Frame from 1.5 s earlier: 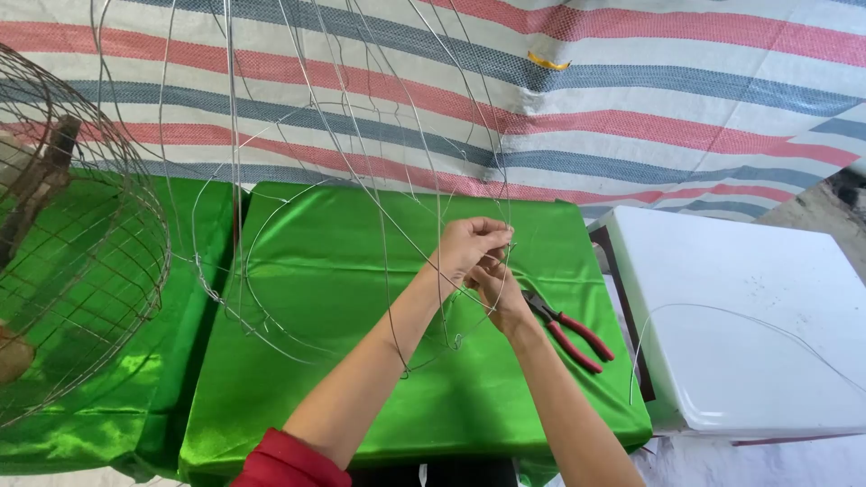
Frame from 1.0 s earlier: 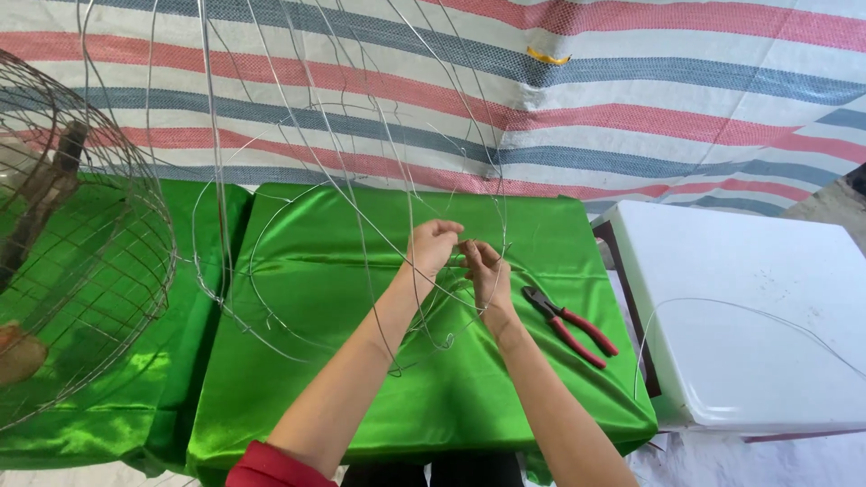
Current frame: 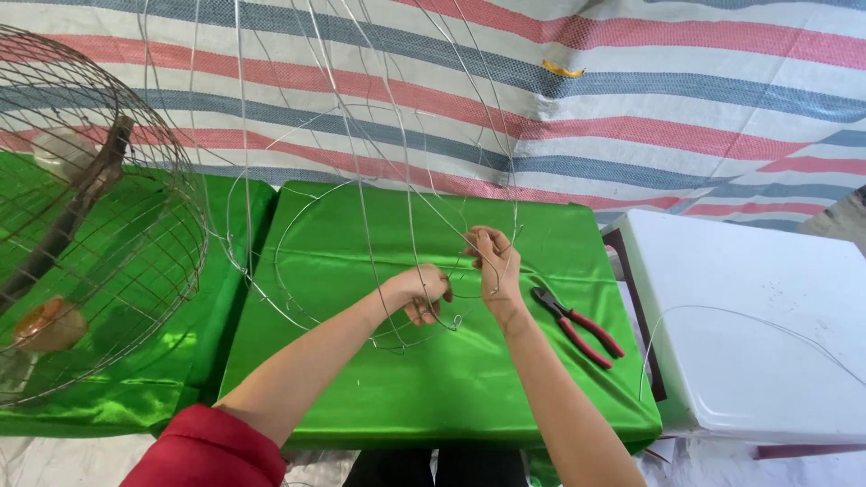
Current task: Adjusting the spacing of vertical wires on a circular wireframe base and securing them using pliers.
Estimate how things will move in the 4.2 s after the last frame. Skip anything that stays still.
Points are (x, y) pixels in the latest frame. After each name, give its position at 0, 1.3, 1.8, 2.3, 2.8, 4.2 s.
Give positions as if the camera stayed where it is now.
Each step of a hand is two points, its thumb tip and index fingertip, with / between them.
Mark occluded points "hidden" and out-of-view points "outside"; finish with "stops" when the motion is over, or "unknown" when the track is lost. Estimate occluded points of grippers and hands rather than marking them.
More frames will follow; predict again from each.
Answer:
silver wire cage frame: (359, 176) (361, 187) (360, 182) (364, 186) (370, 189) (385, 182)
left hand: (444, 291)/(448, 300) (448, 279)/(450, 282) (452, 281)/(447, 282) (451, 281)/(444, 284) (444, 284)/(446, 283) (254, 252)/(235, 242)
right hand: (480, 231)/(474, 229) (484, 251)/(487, 246) (447, 264)/(447, 268) (450, 267)/(451, 271) (448, 268)/(450, 271) (456, 279)/(459, 280)

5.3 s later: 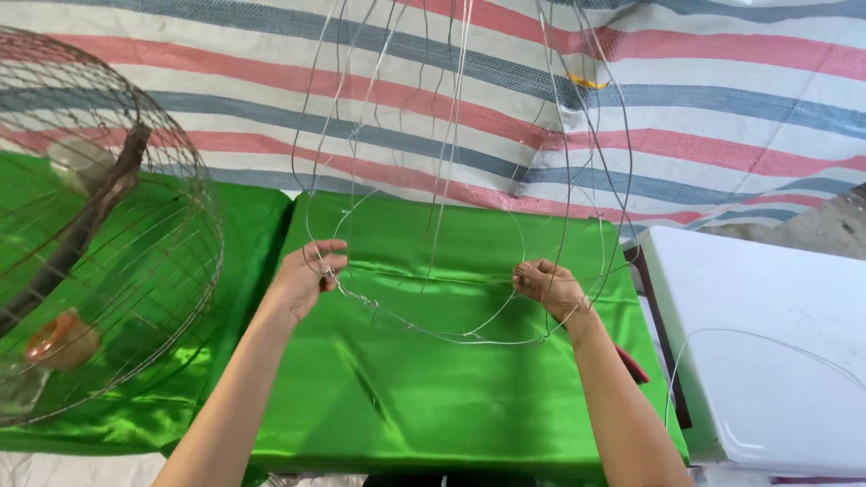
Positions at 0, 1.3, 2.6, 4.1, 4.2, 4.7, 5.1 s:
silver wire cage frame: (457, 176) (468, 186) (455, 186) (441, 183) (440, 181) (429, 185) (430, 193)
left hand: (345, 261)/(341, 245) (349, 268)/(342, 244) (330, 274)/(333, 231) (483, 369)/(488, 364) (478, 321)/(476, 322) (492, 291)/(496, 283) (504, 295)/(503, 291)
right hand: (519, 266)/(526, 267) (513, 275)/(515, 277) stops

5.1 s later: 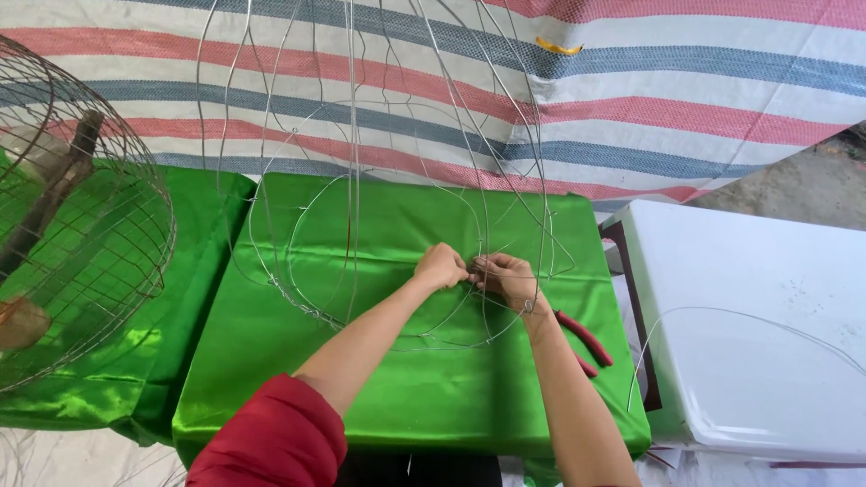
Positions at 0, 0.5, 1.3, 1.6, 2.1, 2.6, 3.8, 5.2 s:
silver wire cage frame: (386, 176) (378, 172) (377, 174) (379, 173) (376, 170) (374, 161) (375, 175) (381, 173)

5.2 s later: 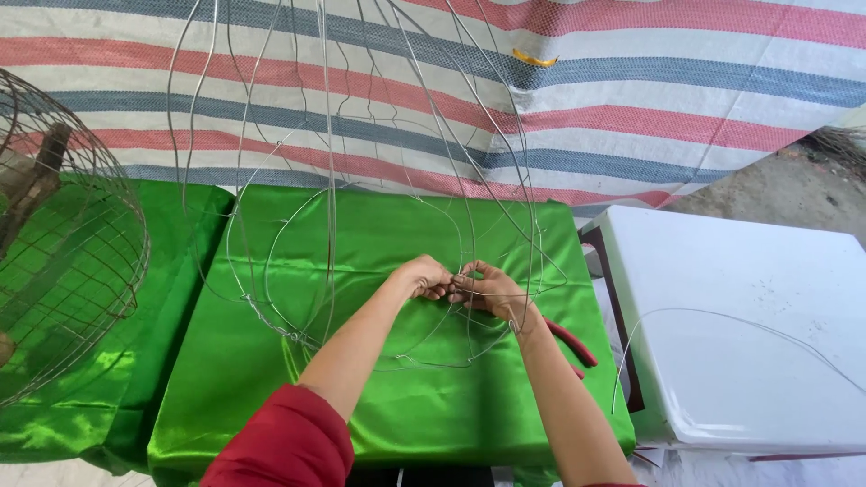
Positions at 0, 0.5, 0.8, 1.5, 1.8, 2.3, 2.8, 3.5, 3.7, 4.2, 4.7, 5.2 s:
silver wire cage frame: (363, 183) (353, 187) (345, 186) (360, 187) (357, 189) (351, 187) (378, 189) (420, 183) (424, 176) (408, 174) (384, 177) (395, 179)
left hand: (451, 279)/(453, 284) (449, 279)/(450, 290) (449, 274)/(451, 283) (457, 281)/(463, 288) (459, 285)/(462, 287) (452, 277)/(459, 287) (470, 289)/(461, 285) (229, 217)/(220, 208) (243, 211)/(262, 215) (235, 225)/(237, 197) (229, 255)/(230, 226) (234, 250)/(241, 227)
right hand: (452, 278)/(460, 272) (449, 276)/(459, 272) (454, 275)/(460, 270) (458, 273)/(466, 275) (461, 272)/(467, 273) (457, 272)/(463, 273) (467, 274)/(470, 275) (478, 273)/(483, 274) (478, 274)/(483, 274) (482, 257)/(488, 258) (473, 259)/(479, 260) (473, 262)/(478, 263)

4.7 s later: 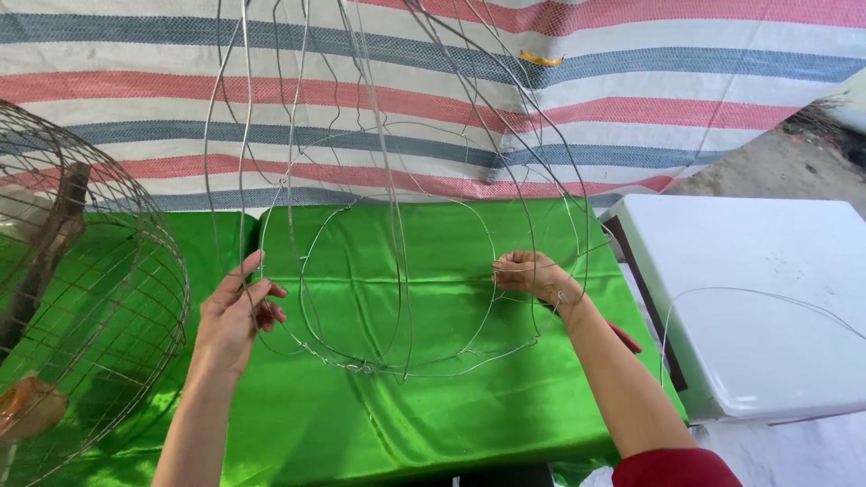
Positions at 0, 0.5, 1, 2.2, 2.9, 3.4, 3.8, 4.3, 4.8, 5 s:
silver wire cage frame: (403, 189) (413, 191) (400, 194) (419, 184) (441, 193) (449, 196) (449, 197) (439, 197) stops
left hand: (262, 283)/(259, 254) (266, 278)/(269, 253) (262, 273)/(270, 256) (260, 283)/(271, 278) (301, 315)/(307, 300) (313, 312)/(309, 309) stops

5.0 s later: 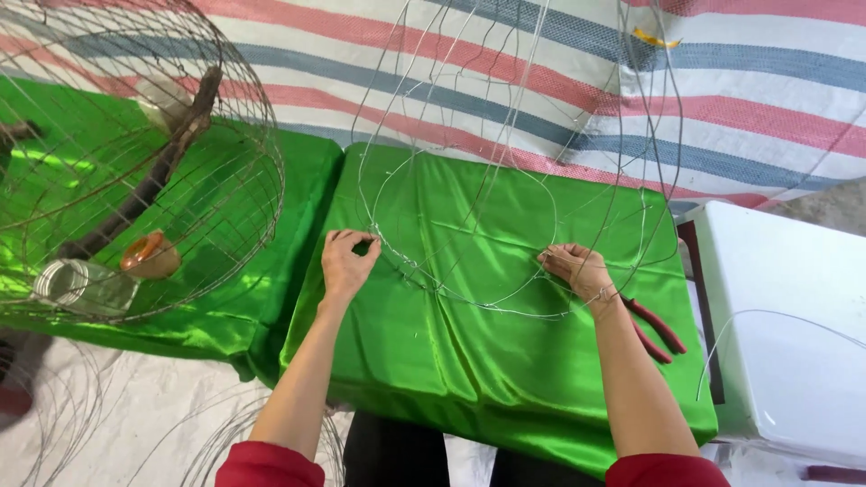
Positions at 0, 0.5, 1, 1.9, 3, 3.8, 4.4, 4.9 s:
silver wire cage frame: (514, 156) (493, 150) (492, 155) (484, 166) (499, 162) (510, 164) (499, 179) (493, 179)
left hand: (374, 245)/(373, 242) (372, 245)/(371, 244) (373, 245)/(370, 243) (372, 248)/(368, 244) (373, 245)/(372, 245) (368, 260)/(376, 258) (365, 276)/(369, 273) (364, 309)/(353, 286)
right hand: (550, 247)/(554, 249) (552, 246)/(556, 248) (552, 248)/(557, 251) (554, 248)/(554, 251) (551, 246)/(556, 249) (556, 264)/(560, 268) (545, 281)/(550, 284) (552, 284)/(550, 283)

